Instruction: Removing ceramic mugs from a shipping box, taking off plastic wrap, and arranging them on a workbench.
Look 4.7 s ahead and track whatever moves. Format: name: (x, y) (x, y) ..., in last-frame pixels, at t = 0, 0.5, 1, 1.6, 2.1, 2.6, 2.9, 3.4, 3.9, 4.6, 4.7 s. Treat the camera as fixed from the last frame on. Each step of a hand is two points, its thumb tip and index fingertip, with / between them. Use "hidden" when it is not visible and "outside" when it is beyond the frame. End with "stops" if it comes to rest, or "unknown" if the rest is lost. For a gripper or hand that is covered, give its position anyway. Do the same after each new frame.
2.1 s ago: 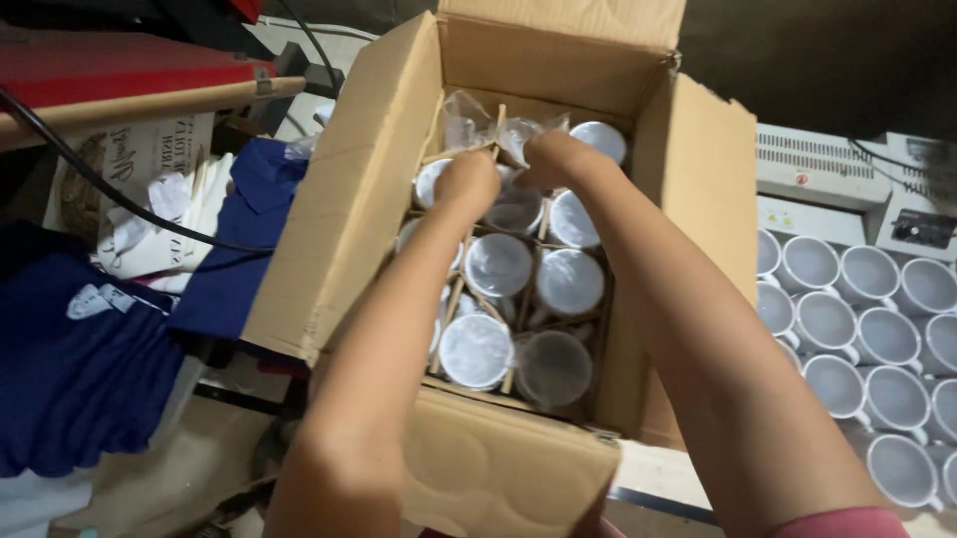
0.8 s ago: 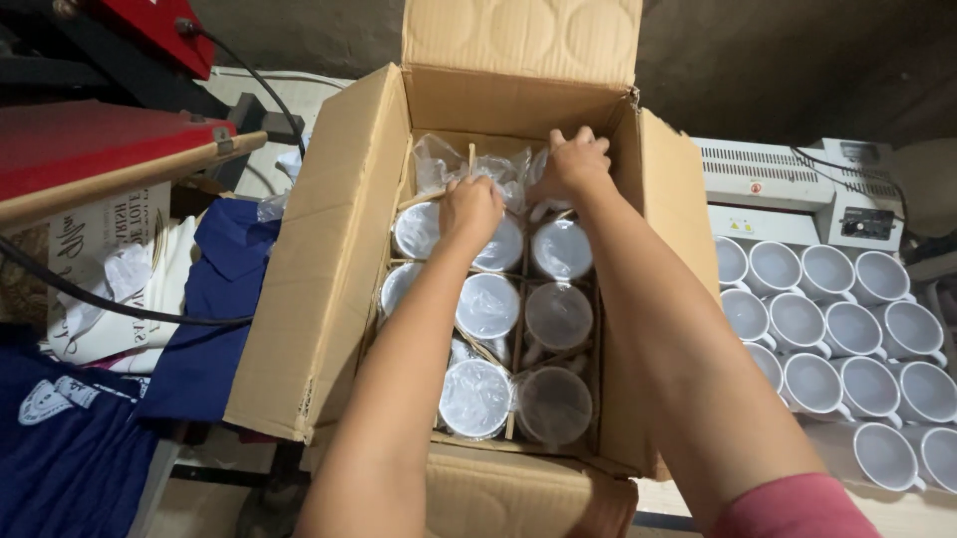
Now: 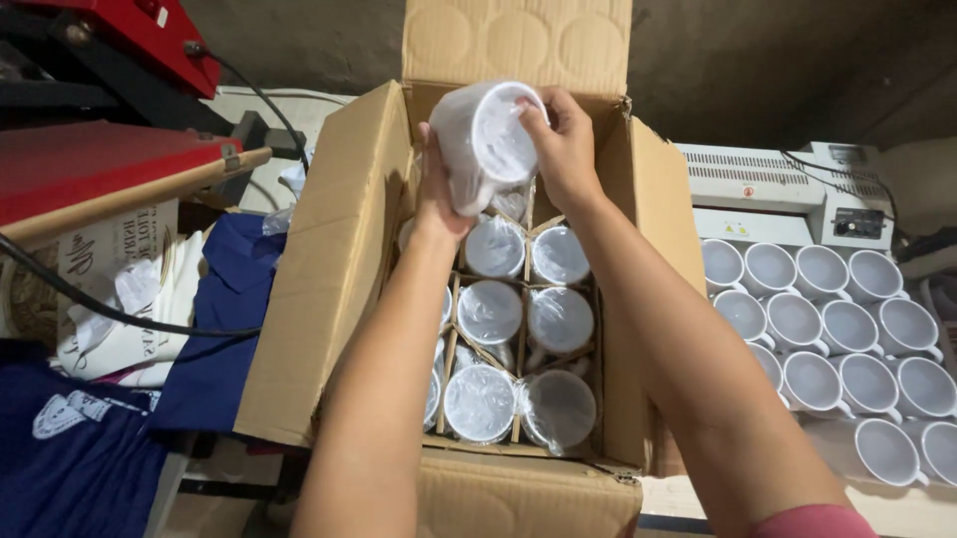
white ceramic mug: (487, 138) (494, 177) (492, 151) (476, 133) (492, 120) (591, 92) (624, 99) (605, 106) (604, 107) (924, 436) (898, 466)
clear plastic bag: (487, 140) (497, 165) (489, 142) (479, 142) (495, 129) (494, 127) (556, 162) (554, 180) stops
left hand: (423, 125)/(478, 114) (444, 122)/(502, 120) (422, 113)/(487, 105) (398, 128)/(449, 112) (413, 109)/(440, 112) (436, 138)/(432, 101) (534, 171)/(525, 147) (595, 166)/(578, 145) (558, 197)/(566, 170) (930, 495)/outside (889, 512)/(920, 402)
right hand: (519, 108)/(516, 104) (531, 111)/(528, 134) (524, 153)/(533, 121) (525, 193)/(513, 190) (534, 150)/(516, 134) (596, 130)/(565, 132) (642, 136)/(637, 119) (630, 145)/(621, 132) (620, 149)/(615, 135) (943, 400)/(928, 383) (917, 432)/(903, 414)

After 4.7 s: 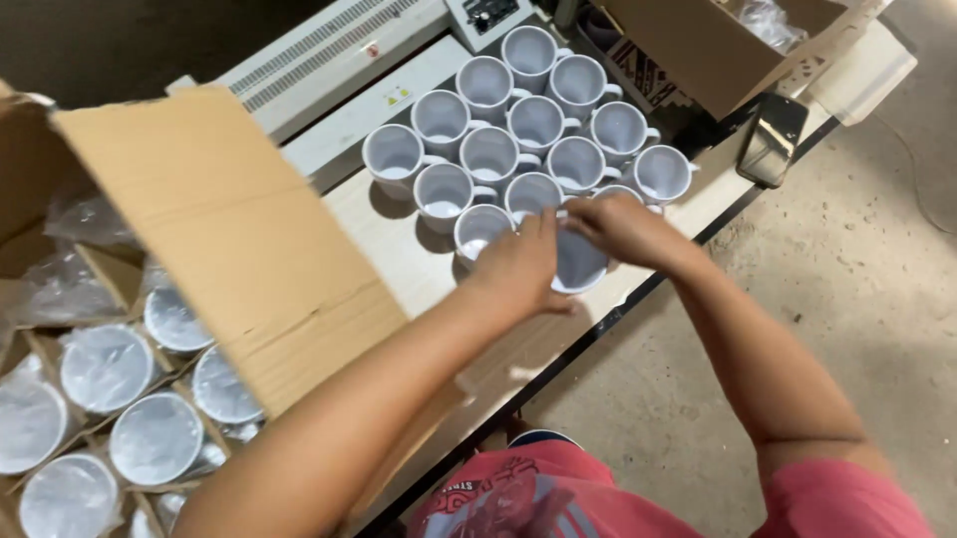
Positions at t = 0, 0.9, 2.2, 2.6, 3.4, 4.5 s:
white ceramic mug: (576, 260) (575, 272) (561, 273) stops
white ceramic mug: (25, 423) (25, 423) hidden outside outside outside
clear plastic bag: (25, 423) (25, 423) hidden outside outside outside
left hand: (575, 314)/(547, 204) (565, 305)/(559, 234) outside (35, 419)/(50, 416) outside outside
right hand: (564, 228)/(555, 215) (573, 244)/(574, 240) (4, 419)/outside (8, 408)/(2, 381) outside outside

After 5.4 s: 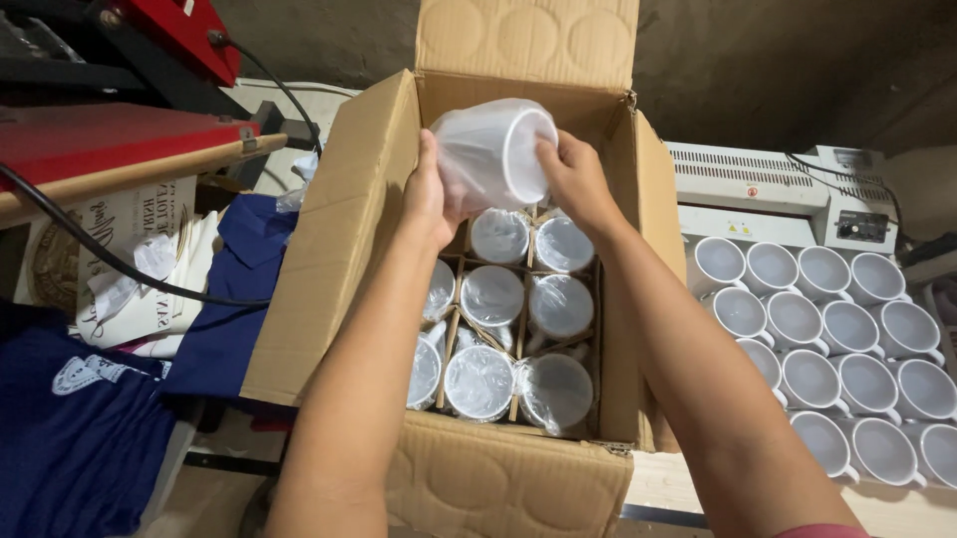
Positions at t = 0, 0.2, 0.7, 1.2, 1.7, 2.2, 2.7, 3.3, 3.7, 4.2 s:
white ceramic mug: (498, 154) (505, 148) (522, 136) (517, 137) (653, 190) (926, 377) (766, 432) (743, 429) (730, 430) (726, 434)
clear plastic bag: (481, 155) (476, 155) (493, 140) (441, 218) (430, 221) (418, 224) stops
left hand: (423, 137)/(460, 147) (422, 132)/(446, 150) (472, 160)/(490, 134) (463, 239)/(467, 229) (520, 202)/(514, 200) (943, 374)/(876, 316) (751, 410)/(737, 416) (719, 412)/(711, 412) (709, 414)/(704, 410) (715, 415)/(699, 415)
right hand: (538, 141)/(528, 135) (553, 131)/(536, 133) (558, 139)/(543, 146) (562, 144)/(550, 146) (727, 214)/(705, 194) outside/(948, 384) (802, 439)/(784, 442) (789, 437)/(801, 448) (780, 432)/(781, 440) (776, 434)/(772, 440)

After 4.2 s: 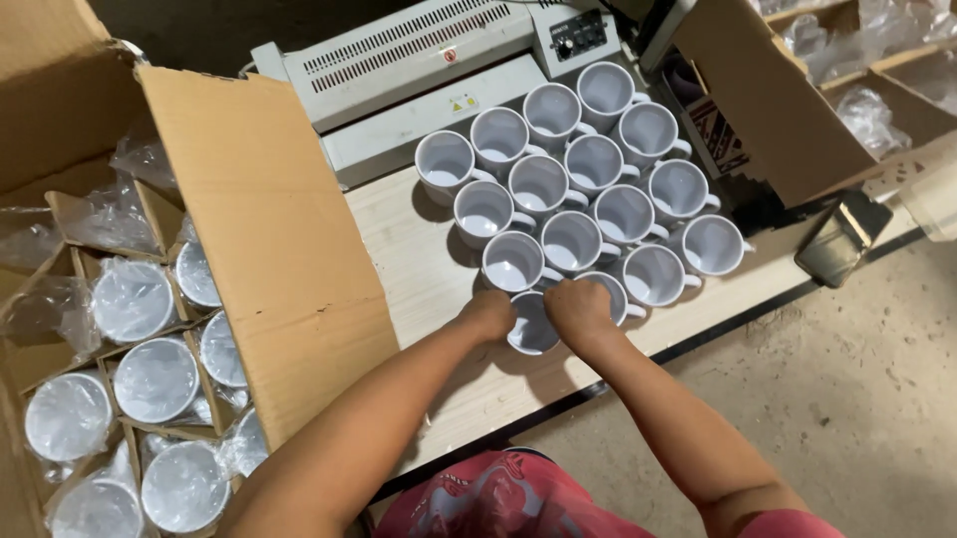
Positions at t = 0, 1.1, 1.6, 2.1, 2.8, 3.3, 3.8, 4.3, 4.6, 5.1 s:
white ceramic mug: (132, 300) (126, 278) (148, 282) (167, 269) (151, 266) (137, 259) (69, 233) outside outside (27, 233)
clear plastic bag: (132, 300) (125, 274) (142, 270) (162, 262) (135, 248) (121, 224) (52, 191) outside outside (11, 207)
left hand: (513, 312)/(504, 318) (100, 310)/(107, 306) (110, 295)/(122, 292) (114, 276)/(125, 275) (42, 247)/(59, 246) outside/(83, 233) outside/(1, 203) outside outside outside
right hand: (564, 304)/(564, 310) (121, 299)/(138, 278) (160, 295)/(158, 287) (149, 271)/(119, 252) (127, 222)/(108, 218) (83, 167)/(70, 173) (31, 127)/(24, 130) outside outside outside

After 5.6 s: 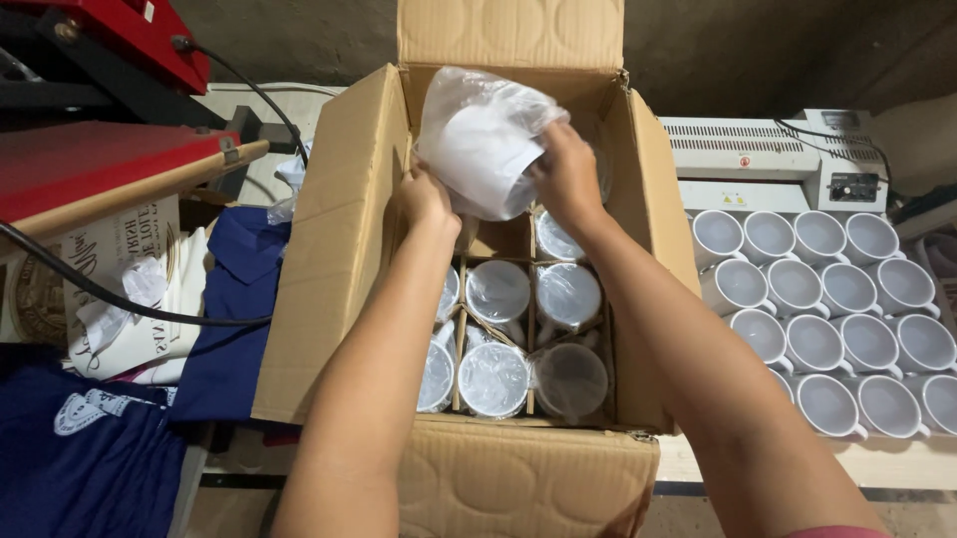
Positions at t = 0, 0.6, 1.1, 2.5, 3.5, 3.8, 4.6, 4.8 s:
white ceramic mug: (490, 157) (526, 129) (560, 101) (734, 164) (680, 247) (678, 249) (670, 255) (670, 255)
clear plastic bag: (486, 134) (506, 117) (495, 195) (473, 246) stops
left hand: (413, 155)/(430, 156) (502, 131)/(479, 97) (507, 227)/(505, 220) (693, 153)/(696, 165) (711, 223)/(669, 203) (719, 225)/(679, 205) (727, 225)/(685, 204) (720, 209)/(689, 180)
right hand: (528, 162)/(532, 128) (539, 132)/(526, 128) (570, 120)/(551, 119) (753, 213)/(842, 125) (660, 267)/(699, 224) (655, 269)/(681, 240) (677, 233)/(691, 201) (685, 180)/(736, 123)

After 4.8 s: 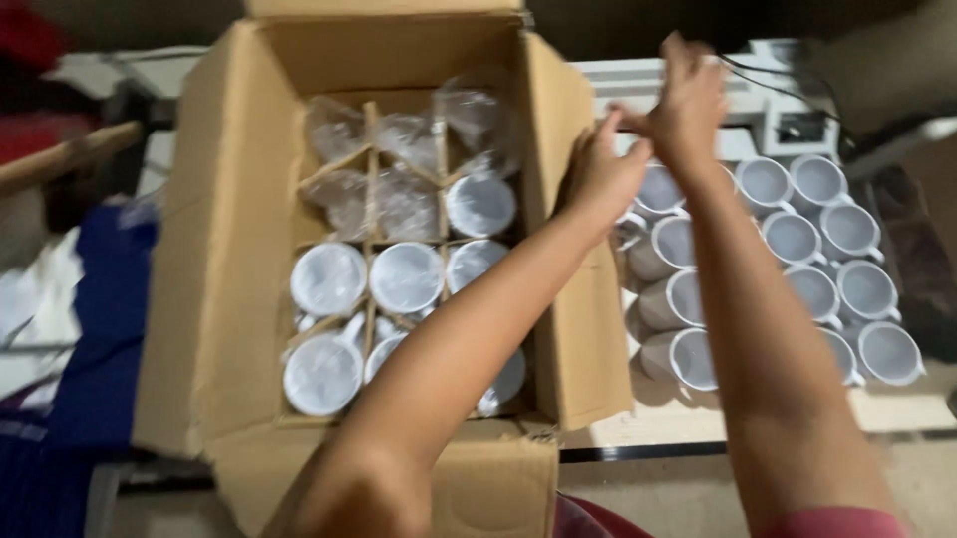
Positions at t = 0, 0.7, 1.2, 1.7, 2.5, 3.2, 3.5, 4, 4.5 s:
white ceramic mug: (480, 205) (464, 203) (462, 206) (453, 193) (330, 136) (359, 132) (375, 128) (395, 97) (466, 63)
clear plastic bag: (480, 200) (465, 197) (463, 201) (455, 190) (333, 134) (356, 136) (351, 135) (357, 149) (483, 173)
left hand: (647, 142)/(617, 112) (418, 201)/(413, 194) (409, 185)/(413, 185) (413, 184)/(422, 184) (291, 112)/(361, 111) (303, 107)/(345, 110) (299, 117)/(327, 114) (350, 139)/(356, 128) (511, 215)/(502, 209)
right hand: (621, 116)/(669, 47) (452, 221)/(460, 216) (453, 230)/(467, 229) (443, 179)/(452, 183) (365, 101)/(379, 124) (376, 137)/(394, 75) (401, 122)/(425, 73) (472, 67)/(430, 61) (540, 49)/(510, 43)

